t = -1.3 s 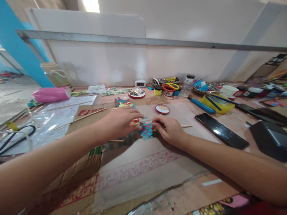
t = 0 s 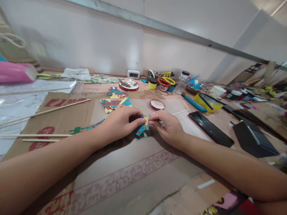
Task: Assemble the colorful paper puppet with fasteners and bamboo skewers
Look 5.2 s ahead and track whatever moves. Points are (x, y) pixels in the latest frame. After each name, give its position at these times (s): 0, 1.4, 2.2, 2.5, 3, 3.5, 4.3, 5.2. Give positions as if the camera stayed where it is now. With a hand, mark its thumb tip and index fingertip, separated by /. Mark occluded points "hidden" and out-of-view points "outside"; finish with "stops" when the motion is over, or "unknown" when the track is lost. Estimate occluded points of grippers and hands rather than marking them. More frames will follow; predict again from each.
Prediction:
bamboo skewer: (176, 113) (177, 119) (178, 120) stops

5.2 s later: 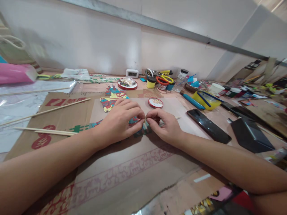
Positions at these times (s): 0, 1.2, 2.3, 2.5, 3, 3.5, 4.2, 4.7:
left hand: (143, 120)/(142, 120) (143, 122)/(150, 117) (145, 125)/(141, 125) (144, 119)/(141, 116) (145, 121)/(142, 120) (144, 121)/(142, 120) stops

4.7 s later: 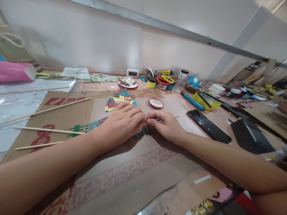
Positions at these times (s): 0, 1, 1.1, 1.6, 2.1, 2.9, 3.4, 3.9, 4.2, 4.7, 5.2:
bamboo skewer: (175, 116) (175, 116) (175, 116) (174, 117) (176, 117) (177, 121) (179, 123) (180, 124) (179, 123) stops
left hand: (144, 122)/(141, 123) (144, 123)/(140, 124) (144, 123)/(140, 124) (144, 123)/(141, 124) (144, 120)/(141, 120) (144, 120)/(143, 120) (142, 120)/(141, 121) (143, 120)/(141, 120) (143, 119)/(140, 120) (142, 119)/(144, 117) (142, 120)/(143, 119)

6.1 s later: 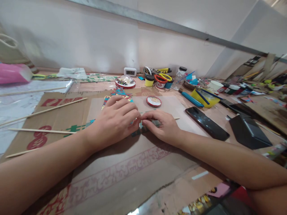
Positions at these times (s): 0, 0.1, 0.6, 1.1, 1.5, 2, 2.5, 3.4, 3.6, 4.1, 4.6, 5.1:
bamboo skewer: (175, 119) (175, 119) (175, 119) (176, 120) (176, 120) (176, 119) (175, 120) (174, 118) (174, 119) (172, 114) (173, 116) (174, 117)

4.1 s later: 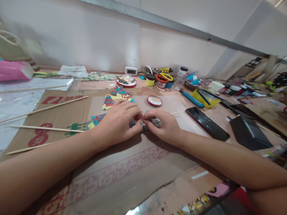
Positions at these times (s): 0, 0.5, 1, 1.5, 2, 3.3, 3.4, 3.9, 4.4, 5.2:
colorful paper puppet: (117, 109) (117, 109) (118, 109) (118, 109) (118, 110) (123, 109) (123, 109) (120, 107) stops
small red lid with brass fasteners: (155, 101) (155, 101) (155, 101) (155, 101) (155, 101) (155, 100) (155, 99) (151, 108) (151, 110) (149, 111)
bamboo skewer: (173, 113) (174, 116) (175, 117) (176, 118) (177, 119) (181, 126) stops
left hand: (140, 120)/(139, 121) (140, 120)/(138, 122) (141, 119)/(139, 120) (138, 118)/(137, 119) (139, 119)/(139, 119) (108, 111)/(114, 115) (108, 111)/(118, 111) (132, 117)/(131, 117) (133, 116)/(132, 116) (133, 116)/(133, 115)
right hand: (146, 121)/(143, 121) (145, 120)/(143, 121) (145, 120)/(144, 120) (145, 119)/(144, 120) (146, 119)/(143, 119) (159, 102)/(157, 101) (157, 104)/(156, 104) (156, 103)/(154, 105) (153, 107)/(149, 107) (151, 109)/(151, 109)

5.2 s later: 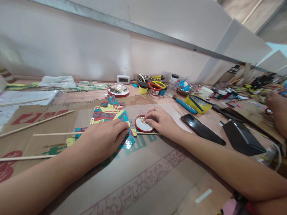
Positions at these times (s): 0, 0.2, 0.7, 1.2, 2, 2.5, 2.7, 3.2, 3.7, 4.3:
colorful paper puppet: (109, 122) (109, 121) (104, 126) (103, 128) stops
left hand: (126, 130)/(126, 129) (127, 130)/(126, 129) (134, 141)/(133, 136) (132, 139)/(132, 138) (133, 139)/(131, 137) (135, 141)/(133, 138) (135, 142)/(134, 140) (138, 140)/(136, 139) (136, 141)/(134, 137) (139, 143)/(140, 140)
right hand: (146, 120)/(145, 120) (149, 115)/(149, 116) (139, 136)/(139, 140) (140, 139)/(138, 140) (139, 138)/(138, 139) (140, 143)/(140, 142) (142, 144)/(141, 143) (144, 141)/(144, 142) (143, 142)/(143, 142) (143, 144)/(146, 145)

